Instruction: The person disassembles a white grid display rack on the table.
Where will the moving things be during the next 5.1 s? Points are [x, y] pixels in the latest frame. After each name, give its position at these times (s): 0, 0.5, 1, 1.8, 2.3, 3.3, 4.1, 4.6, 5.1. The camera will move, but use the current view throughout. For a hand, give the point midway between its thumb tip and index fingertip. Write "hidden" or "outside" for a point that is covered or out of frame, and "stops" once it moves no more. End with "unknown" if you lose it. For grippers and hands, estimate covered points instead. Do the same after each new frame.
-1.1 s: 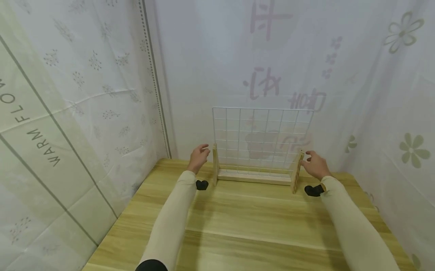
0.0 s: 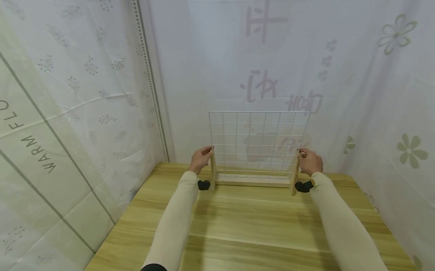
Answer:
white wire grid panel: [257, 145] [252, 147] [242, 151] [234, 156] stops
wooden rack stand: [253, 181] [249, 182] [242, 186] [234, 191] stops
left hand: [208, 150] [204, 158] [197, 167] [186, 182] [186, 181] stops
right hand: [295, 153] [291, 152] [283, 150] [268, 148] [248, 161] [240, 161] stops

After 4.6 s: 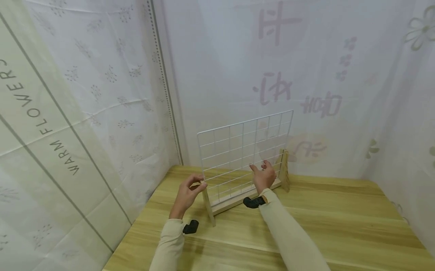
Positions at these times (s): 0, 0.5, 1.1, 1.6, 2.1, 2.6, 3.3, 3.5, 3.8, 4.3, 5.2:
white wire grid panel: [249, 157] [248, 157] [246, 155] [246, 148] [246, 139] [253, 124] [268, 120] [278, 127] [295, 138] [321, 161] [338, 193]
right hand: [254, 162] [251, 164] [251, 163] [253, 153] [254, 145] [260, 133] [282, 128] [291, 133] [307, 144] [329, 169] [350, 202]

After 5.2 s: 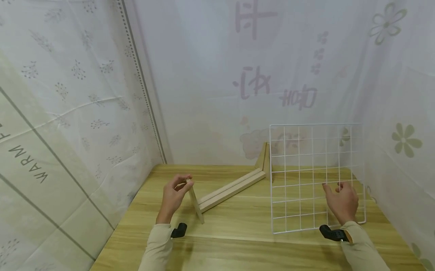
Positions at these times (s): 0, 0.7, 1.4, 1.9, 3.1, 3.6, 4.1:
white wire grid panel: [318, 178] [312, 184] [313, 193] [310, 199] [309, 207] [306, 208] [300, 205]
wooden rack stand: [234, 190] [233, 190] [231, 190] [230, 190] [227, 192] [226, 194] [230, 194]
left hand: [187, 181] [186, 184] [186, 187] [187, 193] [188, 202] [193, 207] [209, 214]
right hand: [330, 186] [326, 198] [324, 208] [324, 205] [321, 218] [316, 218] [310, 217]

